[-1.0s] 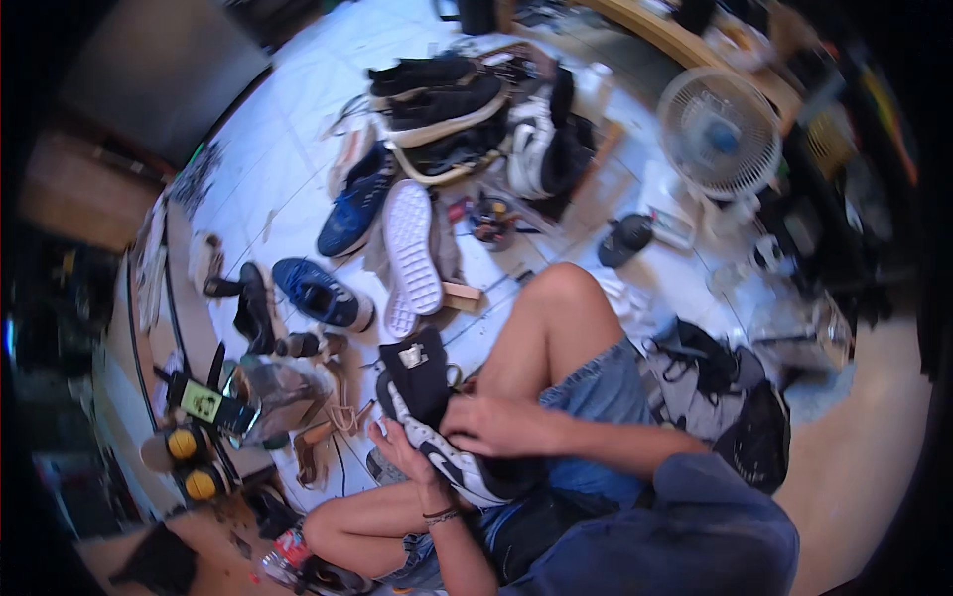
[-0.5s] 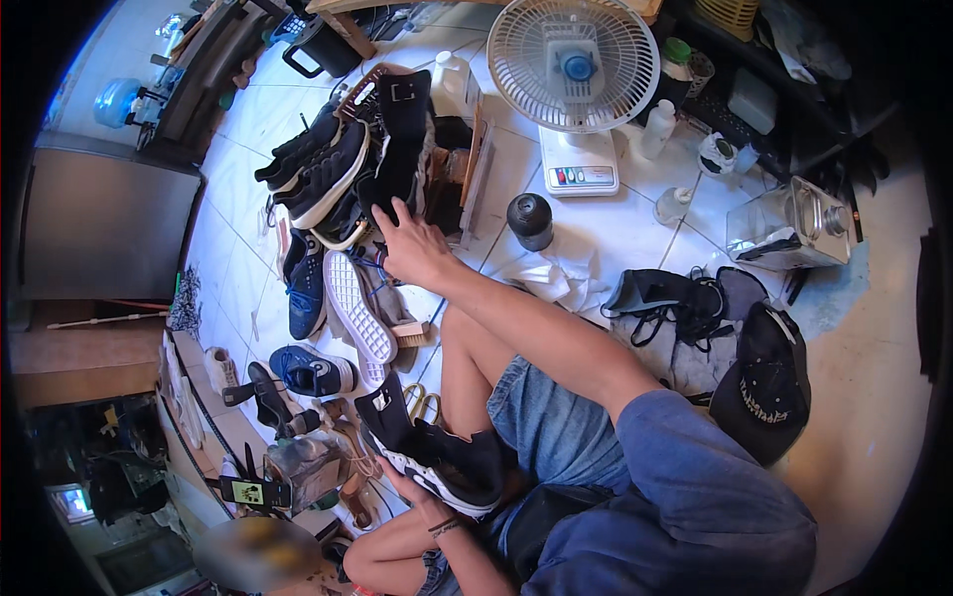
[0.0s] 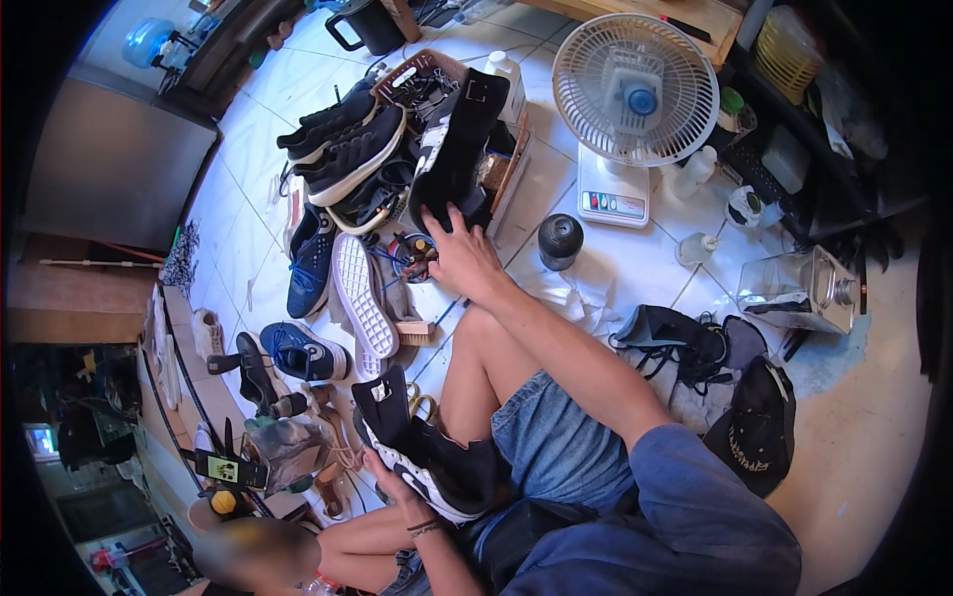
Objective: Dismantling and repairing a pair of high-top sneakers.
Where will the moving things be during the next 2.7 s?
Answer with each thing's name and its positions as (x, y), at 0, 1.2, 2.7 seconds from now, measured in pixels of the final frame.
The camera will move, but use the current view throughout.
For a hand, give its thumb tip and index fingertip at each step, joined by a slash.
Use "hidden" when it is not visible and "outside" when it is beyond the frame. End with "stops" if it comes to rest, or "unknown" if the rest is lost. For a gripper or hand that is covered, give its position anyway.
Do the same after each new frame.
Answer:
black and white high-top sneaker: (423, 454) (402, 508) (423, 489)
black and white high-top sneaker: (454, 152) (399, 271) (399, 271)
left hand: (364, 451)/(372, 434) (360, 486)/(361, 465) (360, 489)/(363, 462)
right hand: (439, 265)/(431, 211) (427, 535)/(409, 533) (389, 447)/(368, 420)

